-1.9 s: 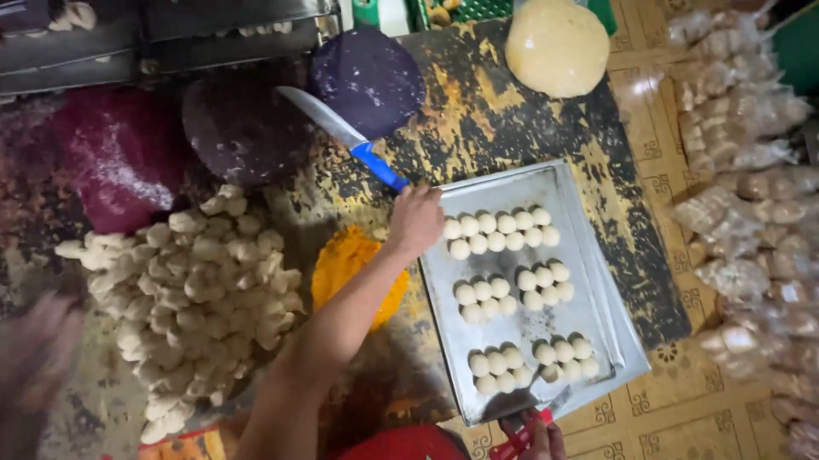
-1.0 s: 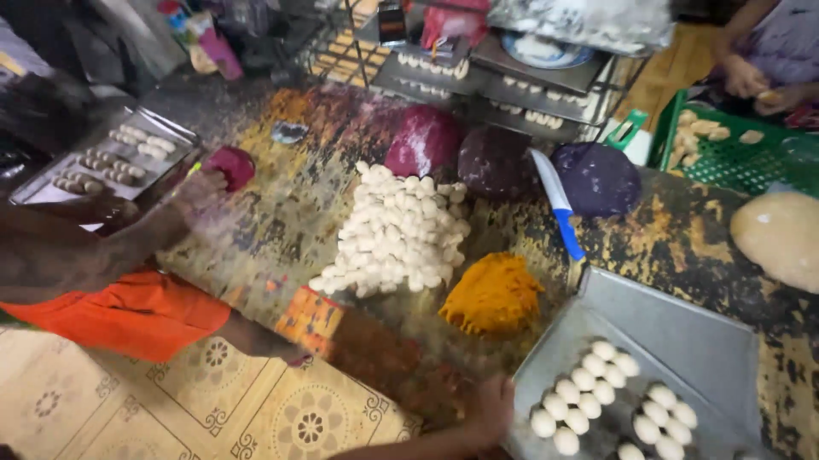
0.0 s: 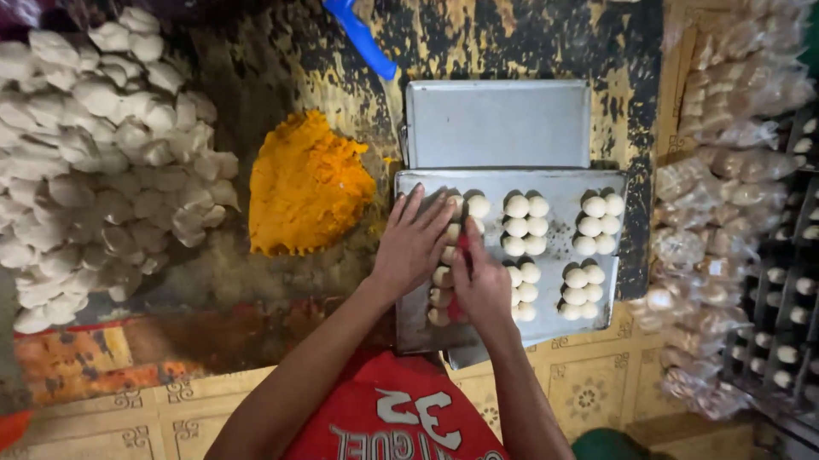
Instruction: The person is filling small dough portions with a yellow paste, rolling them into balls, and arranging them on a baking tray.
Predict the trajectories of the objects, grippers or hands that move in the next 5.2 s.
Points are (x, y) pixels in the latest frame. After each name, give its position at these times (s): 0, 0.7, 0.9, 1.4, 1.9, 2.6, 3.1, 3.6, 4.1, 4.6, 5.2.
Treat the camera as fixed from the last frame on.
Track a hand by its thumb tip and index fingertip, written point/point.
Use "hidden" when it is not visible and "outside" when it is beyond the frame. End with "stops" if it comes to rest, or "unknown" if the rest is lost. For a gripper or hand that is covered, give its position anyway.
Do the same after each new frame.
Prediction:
red-handled knife: (462, 258) (464, 268) (463, 272) (456, 347) (486, 332) (492, 333) (482, 369) (537, 261) (546, 336) (534, 377) (560, 266)
left hand: (452, 235)/(457, 203) (455, 233)/(458, 209) (457, 249)/(465, 222) (441, 307)/(448, 282) (448, 300)/(455, 271) (473, 257)/(479, 236) (464, 327)/(470, 306) (520, 241)/(530, 214) (522, 257)/(530, 236) (513, 331)/(520, 311) (547, 231)/(553, 210)
right hand: (452, 256)/(462, 222) (453, 261)/(458, 227) (454, 275)/(458, 238) (441, 343)/(443, 308) (475, 325)/(481, 288) (474, 331)/(476, 292) (464, 368)/(461, 335) (534, 252)/(535, 220) (533, 333)/(532, 297) (521, 379)/(514, 344) (551, 258)/(550, 227)

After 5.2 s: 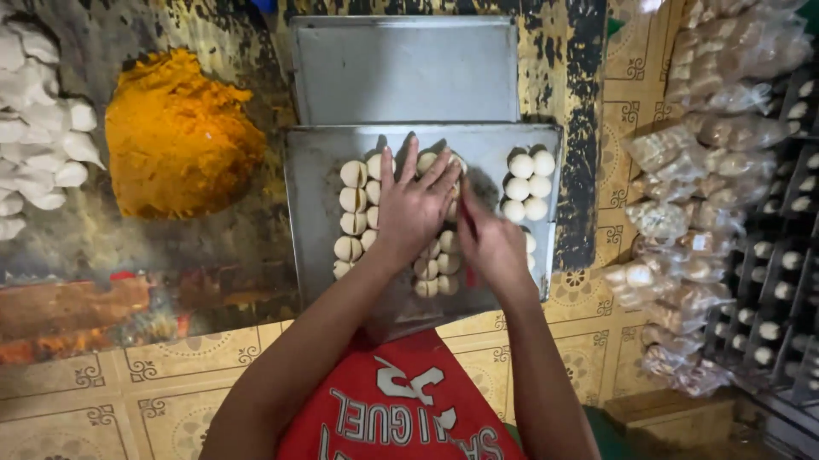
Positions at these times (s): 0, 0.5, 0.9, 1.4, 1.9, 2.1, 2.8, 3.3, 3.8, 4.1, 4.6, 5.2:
metal baking tray with dough balls: (422, 224) (422, 224) (422, 224) (422, 224) (422, 224) (422, 224) (422, 224) (422, 224) (422, 224) (422, 224) (439, 233) (388, 248)
red-handled knife: (467, 227) (470, 297) (459, 328) (539, 229) (525, 248) (540, 305) (548, 335) (559, 245) (554, 290) (537, 303) (558, 293) (525, 213)
left hand: (453, 187)/(458, 163) (451, 251)/(456, 227) (446, 300)/(452, 277) (512, 207)/(525, 180) (521, 215)/(530, 194) (518, 237)/(526, 214) (510, 295)/(520, 271) (543, 193)/(552, 171) (533, 264)/(547, 238) (531, 293)/(540, 272) (340, 277)/(303, 250) (309, 354)/(322, 350)
right hand: (456, 217)/(457, 183) (459, 294)/(461, 255) (443, 332)/(443, 301) (540, 228)/(546, 198) (517, 243)/(518, 209) (534, 305)/(537, 264) (540, 338)/(543, 297) (552, 241)/(549, 206) (545, 296)/(546, 262) (533, 314)/(532, 285) (562, 293)/(554, 301) (532, 204)/(531, 196)

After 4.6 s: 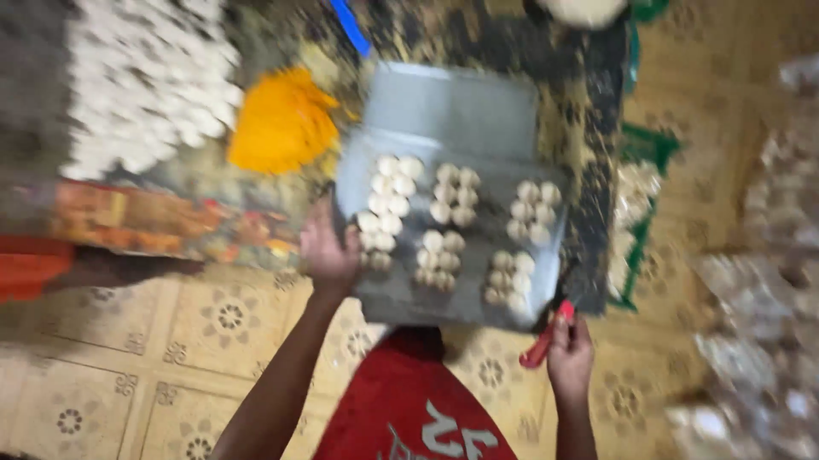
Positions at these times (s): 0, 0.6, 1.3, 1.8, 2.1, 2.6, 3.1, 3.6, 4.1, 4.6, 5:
metal baking tray with dough balls: (450, 231) (406, 243) (412, 221) stops
red-handled knife: (557, 319) (531, 229) (387, 214) (371, 166) (385, 162) (410, 184) (449, 220) (484, 196) (465, 238) (348, 230) (363, 233)
left hand: (356, 230)/(335, 202) (313, 312)/(325, 316) (361, 186)/(356, 148) (367, 148)/(369, 120) (374, 145)/(380, 111) (406, 149)/(412, 124) (438, 168)/(444, 135) (468, 182)/(481, 146) (383, 192)/(387, 163) (351, 229)/(356, 201) (359, 230)/(363, 195)
right hand: (559, 318)/(553, 330) (535, 217)/(539, 218) (379, 211)/(397, 184) (368, 163)/(374, 133) (376, 153)/(385, 123) (406, 178)/(412, 149) (437, 204)/(444, 175) (477, 185)/(481, 161) (454, 242)/(462, 233) (348, 238)/(359, 206) (365, 240)/(374, 207)

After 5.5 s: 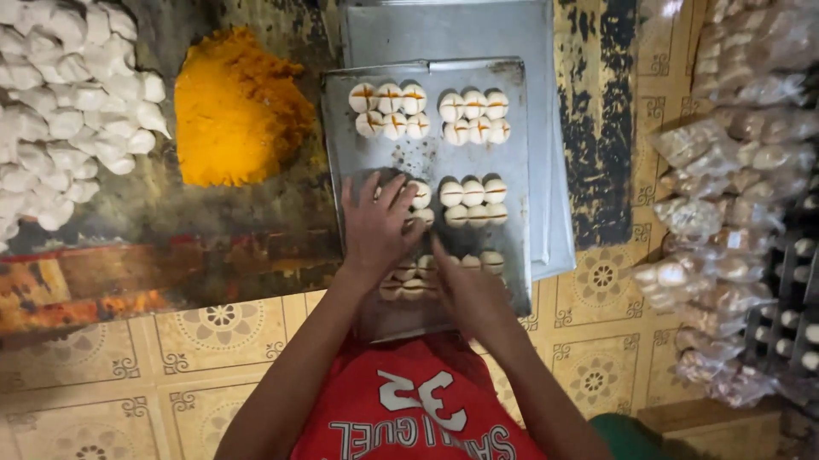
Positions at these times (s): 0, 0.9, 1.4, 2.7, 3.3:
red-handled knife: (437, 245) (520, 262) (547, 274) (445, 321) hidden
left hand: (416, 218)/(415, 186) (484, 224)/(491, 187) (468, 239)/(474, 202) (418, 308)/(417, 278) (453, 297)/(455, 271)
right hand: (436, 279)/(432, 233) (513, 261)/(508, 222) (535, 285)/(536, 263) (435, 329)/(434, 288) (481, 351)/(472, 313)

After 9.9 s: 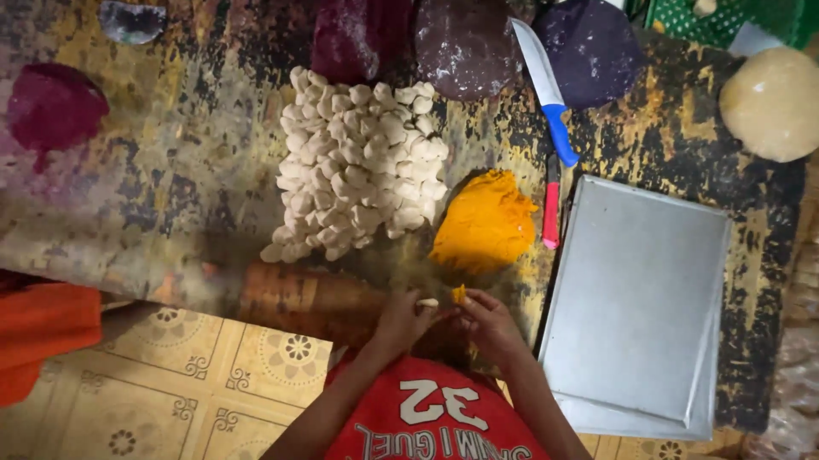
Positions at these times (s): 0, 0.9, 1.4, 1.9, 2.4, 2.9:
small white dough piece: (427, 304) (398, 299) (449, 294) (463, 294) (440, 295) (427, 294)
left hand: (437, 310)/(430, 304) (416, 308)/(419, 302) (440, 300)/(453, 296) (451, 297)/(454, 286) (430, 294)/(436, 291) (425, 290)/(435, 285)
right hand: (464, 300)/(464, 292) (444, 312)/(447, 293) (465, 287)/(465, 291) (470, 298)/(483, 285) (453, 307)/(459, 298) (480, 302)/(488, 284)

